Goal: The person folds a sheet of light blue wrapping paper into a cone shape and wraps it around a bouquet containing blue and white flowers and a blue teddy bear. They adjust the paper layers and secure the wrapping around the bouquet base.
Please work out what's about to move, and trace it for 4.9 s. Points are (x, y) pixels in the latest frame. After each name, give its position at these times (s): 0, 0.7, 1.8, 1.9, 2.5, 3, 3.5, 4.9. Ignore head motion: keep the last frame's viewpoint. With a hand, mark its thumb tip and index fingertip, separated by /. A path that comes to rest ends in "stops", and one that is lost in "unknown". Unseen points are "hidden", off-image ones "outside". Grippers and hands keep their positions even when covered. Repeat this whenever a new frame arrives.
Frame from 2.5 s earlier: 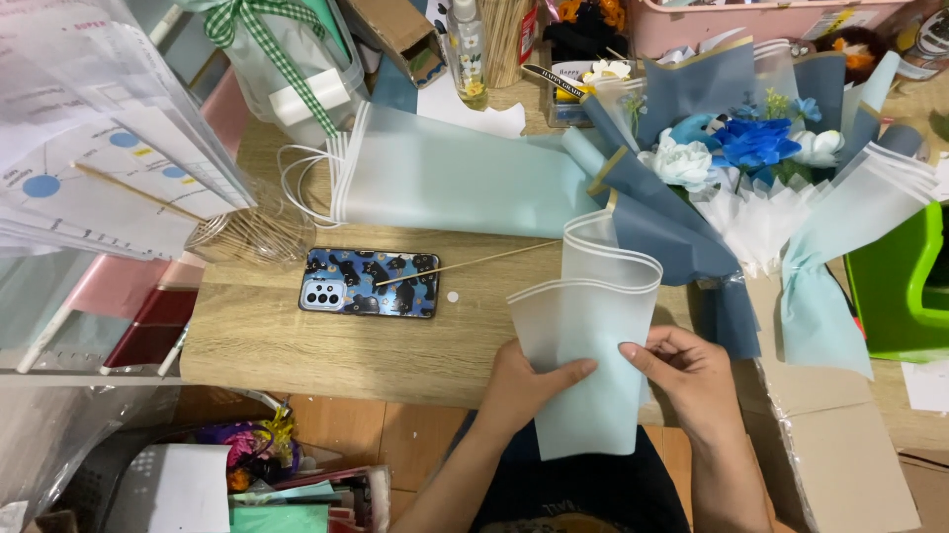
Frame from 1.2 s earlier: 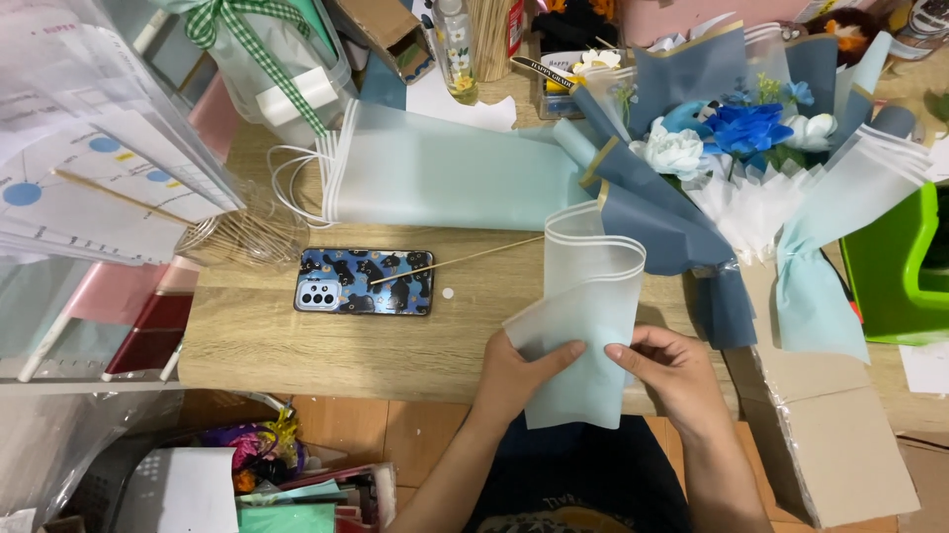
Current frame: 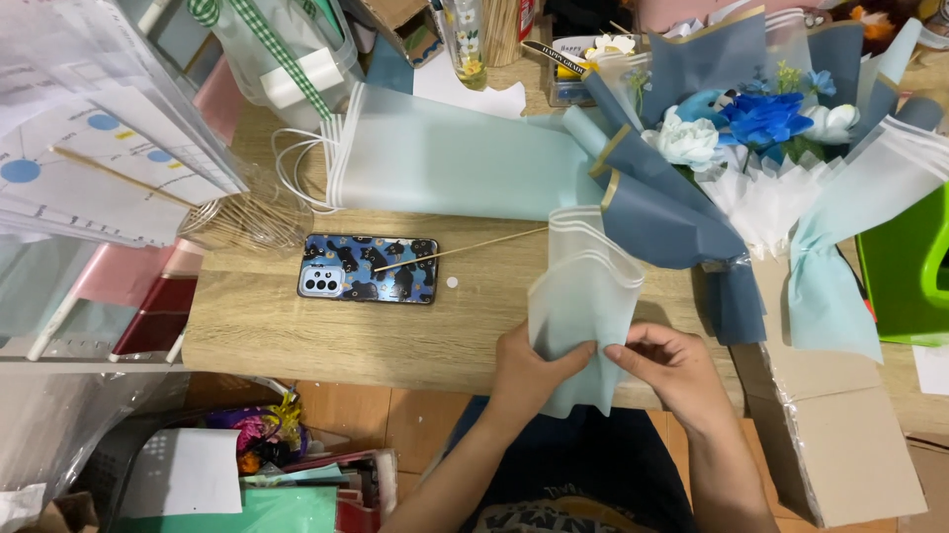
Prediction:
light blue translucent wrapping paper sheet: (584, 317) (599, 318) (614, 310) (619, 320) (623, 349) (612, 346) (624, 351) (634, 358)
left hand: (591, 346)/(568, 322) (597, 353)/(587, 346) (574, 350)/(571, 326) (567, 351)/(568, 318) (546, 367)/(562, 291) (535, 350)/(556, 278) (541, 361)/(569, 290) (607, 389)/(596, 378)
right hand: (604, 351)/(602, 346) (607, 354)/(611, 342) (664, 349)/(724, 294) (642, 345)/(674, 282) (636, 364)/(603, 344) (660, 369)/(600, 348) (631, 376)/(596, 356) (666, 340)/(655, 370)

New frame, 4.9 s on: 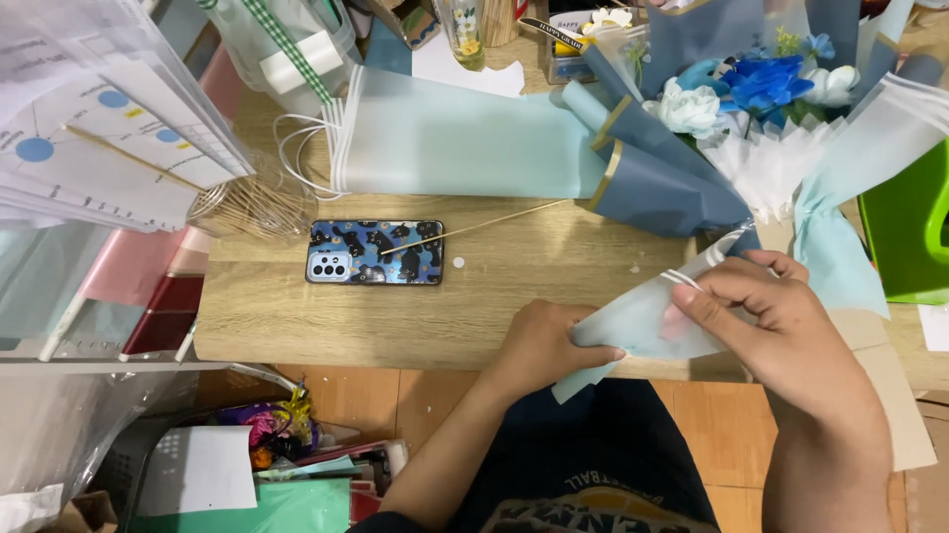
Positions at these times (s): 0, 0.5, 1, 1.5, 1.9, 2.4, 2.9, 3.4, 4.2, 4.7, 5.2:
light blue translucent wrapping paper sheet: (647, 320) (622, 268) (624, 299) (597, 322) (601, 321) (588, 268) (597, 266) (605, 264) (646, 283) (632, 266) (611, 252)
left hand: (620, 353)/(608, 344) (630, 318)/(609, 315) (604, 353)/(575, 350) (571, 373)/(521, 355) (581, 365)/(553, 364) (604, 318)/(581, 300) (616, 308)/(591, 291) (620, 308)/(595, 278) (621, 292)/(614, 282) (622, 302)/(613, 289) (599, 302)/(590, 280)
right hand: (679, 296)/(668, 328) (644, 321)/(646, 313) (692, 325)/(693, 273) (651, 357)/(667, 379) (631, 333)/(644, 355) (614, 319)/(618, 301) (621, 306)/(625, 299) (619, 306)/(620, 297) (630, 299)/(630, 280) (624, 296)/(626, 283) (618, 302)/(622, 292)

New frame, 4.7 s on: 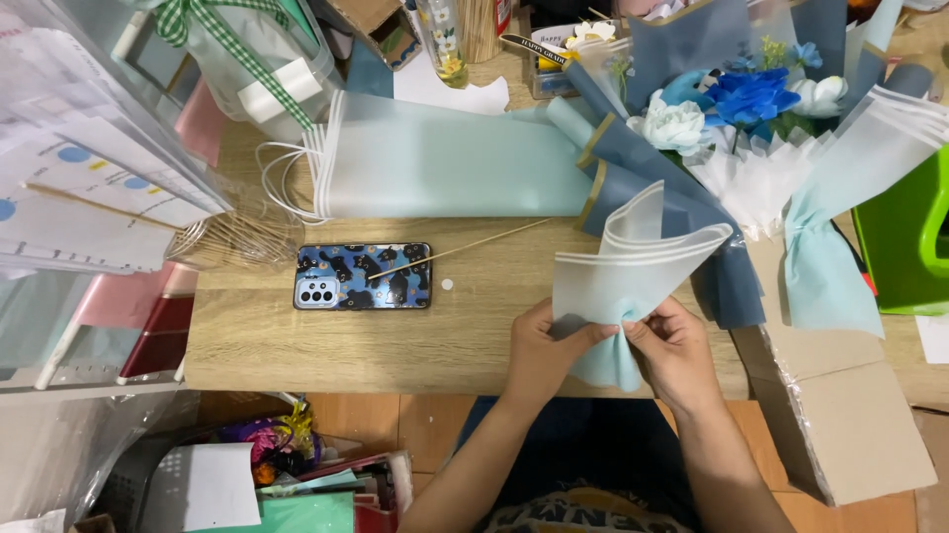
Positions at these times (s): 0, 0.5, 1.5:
light blue translucent wrapping paper sheet: (620, 287) (598, 273) (593, 266)
left hand: (609, 326)/(600, 312) (588, 324)/(578, 302) (542, 322)/(535, 267)
right hand: (613, 316)/(615, 303) (607, 324)/(611, 313) (602, 306)/(626, 235)

